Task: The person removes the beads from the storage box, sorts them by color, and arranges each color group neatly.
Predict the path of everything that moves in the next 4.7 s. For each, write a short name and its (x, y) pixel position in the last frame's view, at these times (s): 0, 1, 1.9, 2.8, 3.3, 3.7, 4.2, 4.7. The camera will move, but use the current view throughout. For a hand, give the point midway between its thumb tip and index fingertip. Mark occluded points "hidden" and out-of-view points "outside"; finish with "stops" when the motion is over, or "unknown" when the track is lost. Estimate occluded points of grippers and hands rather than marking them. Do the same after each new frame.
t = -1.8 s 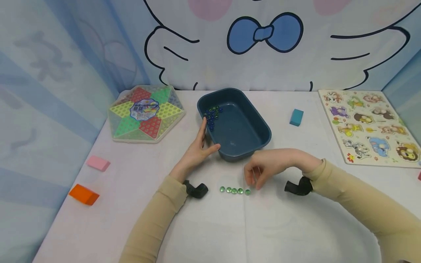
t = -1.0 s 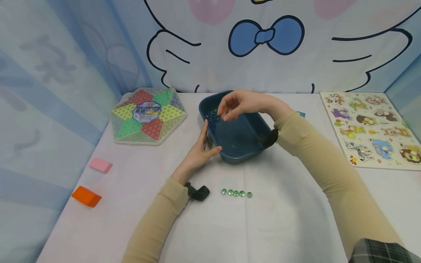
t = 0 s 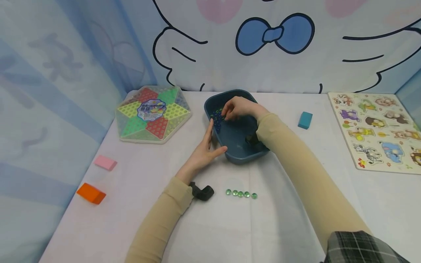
green glass bead: hidden hidden (229, 115) (261, 168) (264, 193) stops
right hand: (226, 118) (227, 122) (231, 115) (262, 169) (266, 193) stops

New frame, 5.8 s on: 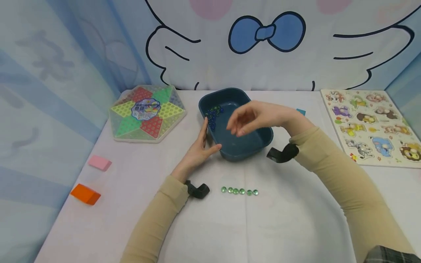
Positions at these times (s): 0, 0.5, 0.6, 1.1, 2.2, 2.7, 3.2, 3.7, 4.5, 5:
green glass bead: hidden hidden hidden hidden hidden hidden (218, 106) (236, 123) (267, 174) (266, 189)
right hand: (235, 133) (219, 100) (218, 101) (220, 112) (221, 118) (221, 116) (221, 107) (239, 124) (268, 173) (267, 189)

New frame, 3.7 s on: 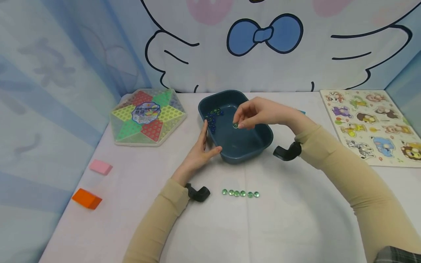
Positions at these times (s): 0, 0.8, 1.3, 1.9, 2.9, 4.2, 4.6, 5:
green glass bead: (236, 125) (267, 175) (266, 191) (265, 194) stops
right hand: (238, 126) (268, 175) (267, 191) (265, 194) (266, 190) (220, 102) (219, 108) (221, 112)

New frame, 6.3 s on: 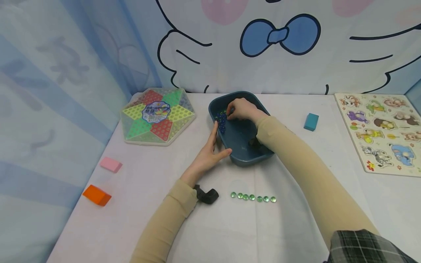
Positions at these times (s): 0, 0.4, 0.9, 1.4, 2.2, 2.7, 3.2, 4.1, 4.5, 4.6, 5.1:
green glass bead: hidden (227, 111) (233, 104) (247, 125) (279, 183) (285, 199) (283, 199) stops
right hand: (228, 117) (230, 112) (234, 104) (249, 126) (280, 184) (285, 199) (283, 200) (283, 199) (283, 195) (280, 192) (251, 141)

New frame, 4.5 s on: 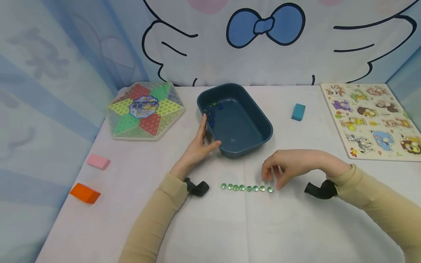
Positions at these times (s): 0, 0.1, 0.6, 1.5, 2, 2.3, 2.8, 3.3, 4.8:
right hand: (271, 185) (267, 182) (238, 132) (217, 97) (220, 102) (220, 104) (220, 106) (220, 104) (257, 129)

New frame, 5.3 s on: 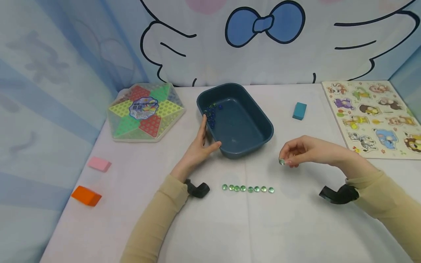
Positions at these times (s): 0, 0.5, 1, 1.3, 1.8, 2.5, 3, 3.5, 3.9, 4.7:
green glass bead: (282, 161) (281, 189) (278, 190) stops
right hand: (284, 162) (282, 189) (280, 190) (280, 190) (280, 188) (266, 155) (230, 97) (213, 95) (215, 102) (214, 105)

